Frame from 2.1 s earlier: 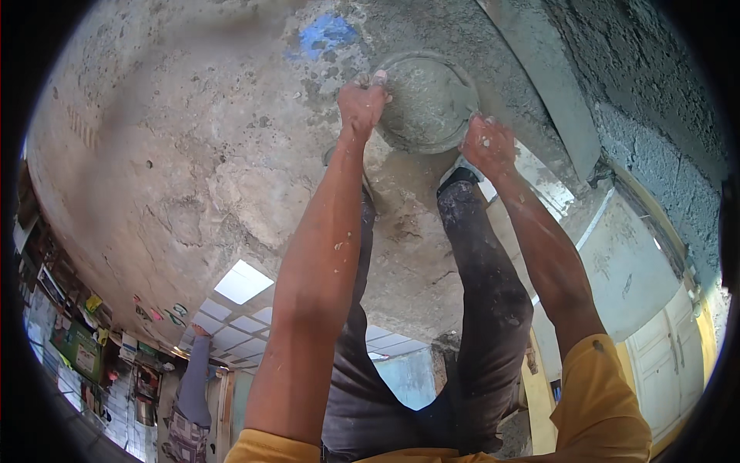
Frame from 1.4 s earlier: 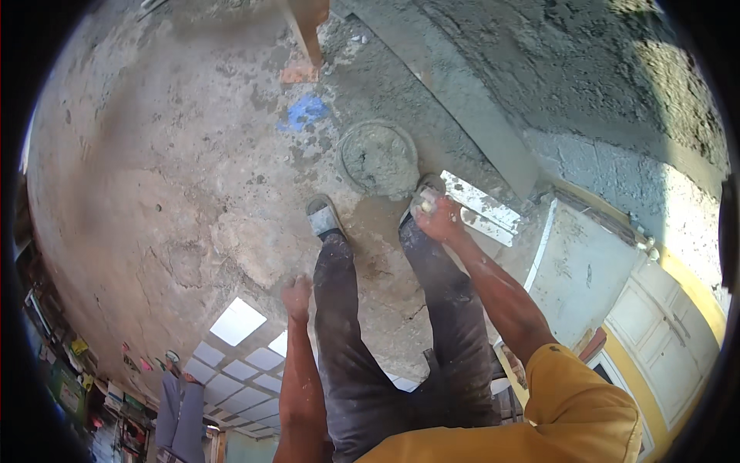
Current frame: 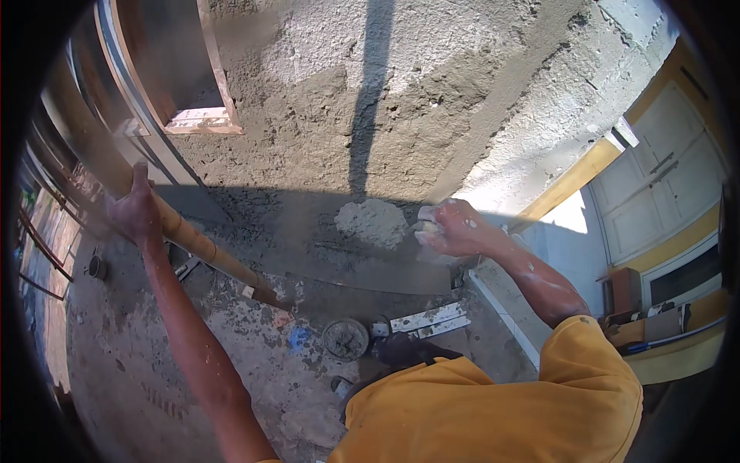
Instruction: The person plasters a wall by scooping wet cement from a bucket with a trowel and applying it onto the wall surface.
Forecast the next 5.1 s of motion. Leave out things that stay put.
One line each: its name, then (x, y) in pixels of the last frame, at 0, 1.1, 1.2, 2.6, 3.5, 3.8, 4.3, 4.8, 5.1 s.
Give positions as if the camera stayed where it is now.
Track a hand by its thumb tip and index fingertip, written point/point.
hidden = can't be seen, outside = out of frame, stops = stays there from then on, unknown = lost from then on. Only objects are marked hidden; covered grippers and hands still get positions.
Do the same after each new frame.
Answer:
pointed trowel with wooden handle: (391, 227) (461, 335) (462, 343) (361, 319) (384, 317) (350, 328) (356, 343) (396, 247) (373, 327)
left hand: (142, 157)/(137, 167) (184, 251)/(174, 245) (204, 271)/(195, 263) (387, 426)/(373, 429) (391, 424)/(380, 428) (393, 427)/(382, 432) (393, 425)/(380, 428) (394, 428)/(386, 434) (396, 428)/(385, 434)
right hand: (424, 236)/(429, 220) (467, 325)/(473, 317) (470, 341)/(478, 329) (377, 327)/(377, 316) (401, 316)/(400, 311) (359, 342)/(358, 337) (369, 345)/(369, 336) (411, 250)/(420, 252) (384, 333)/(384, 329)

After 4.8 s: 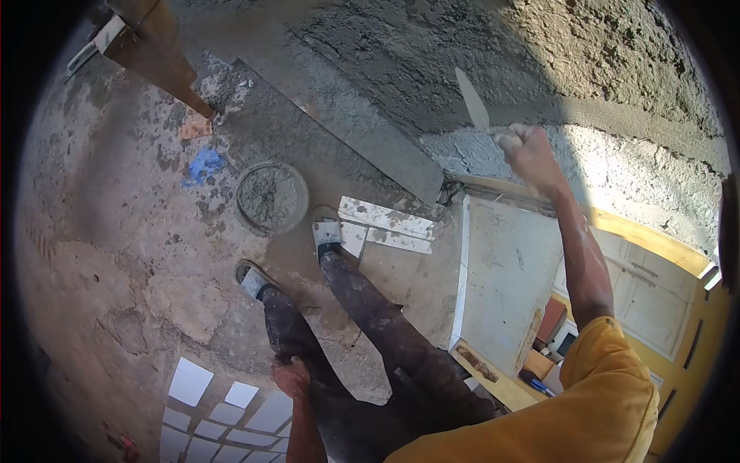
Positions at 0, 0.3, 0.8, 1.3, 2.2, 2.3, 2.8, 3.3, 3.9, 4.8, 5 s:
pointed trowel with wooden handle: (479, 113) (334, 196) (316, 202) (332, 185) (305, 174) (290, 200) (279, 216) (380, 66) (300, 198) (635, 151) (474, 247)
left hand: (296, 358)/(282, 358) (300, 361)/(282, 361) (303, 362)/(284, 358) (296, 352)/(277, 351) (295, 355)/(276, 351) (288, 367)/(269, 364) (288, 349)/(271, 348) (284, 351)/(267, 350) (284, 359)/(266, 355) (273, 385)/(268, 381) (256, 354)/(250, 353)
right hand: (499, 138)/(507, 151) (345, 214)/(348, 207) (326, 218)/(334, 210) (363, 190)/(368, 189) (306, 192)/(307, 181) (299, 217)/(305, 209) (318, 232)/(324, 212) (415, 93)/(420, 101) (309, 217)/(317, 210) (640, 193)/(629, 195) (491, 266)/(500, 255)

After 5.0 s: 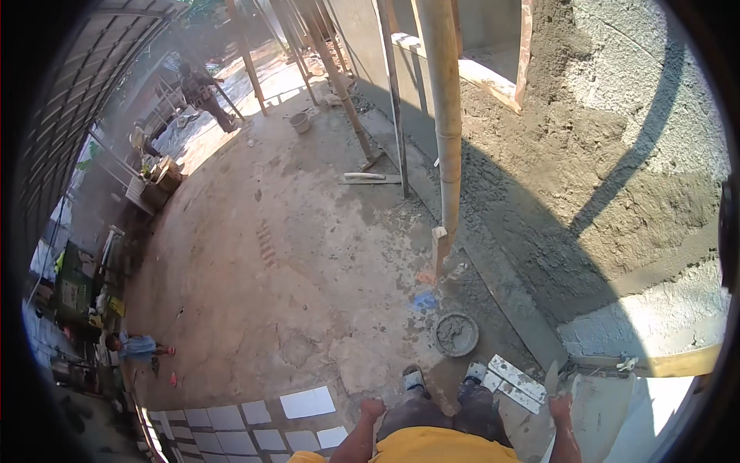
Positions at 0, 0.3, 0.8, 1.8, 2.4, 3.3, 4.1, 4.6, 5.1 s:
pointed trowel with wooden handle: (553, 383) (539, 374) (515, 355) (458, 325) (446, 359) (523, 393) (472, 339) (471, 361) (477, 325)
left hand: (387, 405)/(381, 404) (365, 391)/(367, 397) (399, 357)/(398, 364) (441, 341)/(444, 347) (436, 357)/(428, 361) (356, 414)/(353, 412) (438, 372)/(439, 375) (435, 374)/(436, 376) (442, 353)/(432, 347)
right hand: (560, 397)/(570, 393) (499, 447)/(515, 446) (504, 375)/(519, 369) (459, 346)/(467, 349) (444, 354)/(441, 358) (518, 403)/(524, 407) (495, 345)/(493, 341) (464, 370)/(468, 374) (477, 341)/(485, 338)

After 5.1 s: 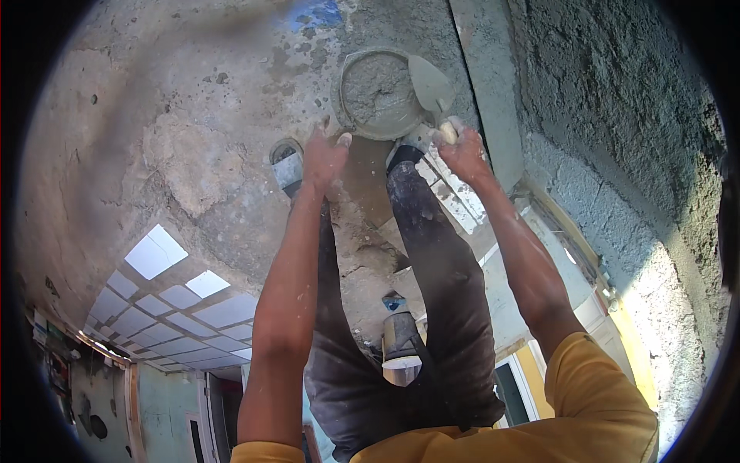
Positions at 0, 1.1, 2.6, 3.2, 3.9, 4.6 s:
round cement bucket: (383, 94) (383, 94) (383, 94) (383, 94) (416, 83) (368, 296)
pointed trowel with wooden handle: (435, 95) (365, 86) (394, 128) (426, 135) (455, 136) (379, 261)
left hand: (345, 136)/(323, 116) (374, 230)/(367, 223) (385, 163)/(386, 181) (347, 122)/(324, 116) (376, 113)/(372, 113) (286, 310)/(279, 289)
right hand: (432, 134)/(444, 126) (393, 95)/(390, 91) (400, 154)/(409, 140) (434, 165)/(440, 163) (450, 164)/(455, 165) (414, 307)/(413, 265)

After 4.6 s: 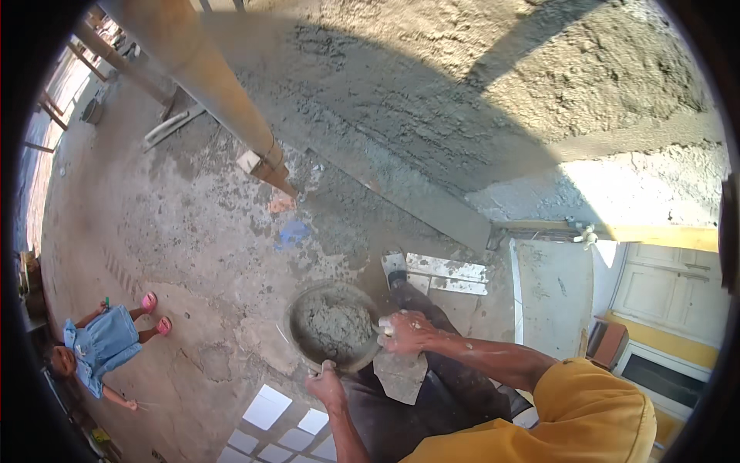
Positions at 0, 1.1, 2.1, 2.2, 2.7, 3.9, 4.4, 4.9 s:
round cement bucket: (334, 328) (295, 401) (376, 294) (372, 297) (299, 384) (347, 318) (324, 366) (349, 330)
pointed trowel with wooden handle: (358, 326) hidden (409, 266) (405, 255) (463, 40) (366, 266) hidden (377, 296)
left hand: (332, 363)/(327, 357) (309, 418)/(299, 414) (360, 327)/(358, 325) (353, 334)/(349, 329) (306, 409)/(297, 405) (340, 351)/(333, 346) (330, 392)/(323, 390) (342, 365)/(336, 362)

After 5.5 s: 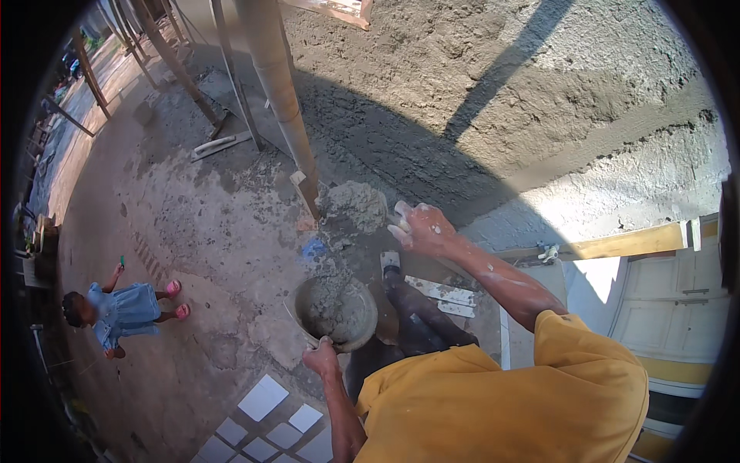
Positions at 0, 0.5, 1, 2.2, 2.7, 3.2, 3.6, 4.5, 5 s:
round cement bucket: (334, 313) (325, 356) (350, 285) (325, 334) (346, 286) (370, 281) (359, 297) (318, 336) (390, 282)
pointed trowel with wooden handle: (368, 212) (429, 66) (373, 248) (410, 54) (361, 256) (377, 298) (385, 302) (469, 149) (407, 284)
left hand: (328, 339)/(324, 338) (327, 381)/(321, 377) (343, 313)/(342, 316) (325, 358)/(319, 355) (333, 316)/(330, 319) (343, 304)/(340, 302) (336, 320)/(336, 316) (312, 361)/(308, 359) (369, 300)/(361, 300)
right hand: (394, 230)/(403, 221) (440, 72)/(442, 79) (405, 250)/(404, 245) (428, 57)/(433, 66) (392, 270)/(391, 265) (389, 319)/(395, 313) (404, 320)/(409, 315) (489, 165)/(493, 168) (415, 296)/(412, 284)

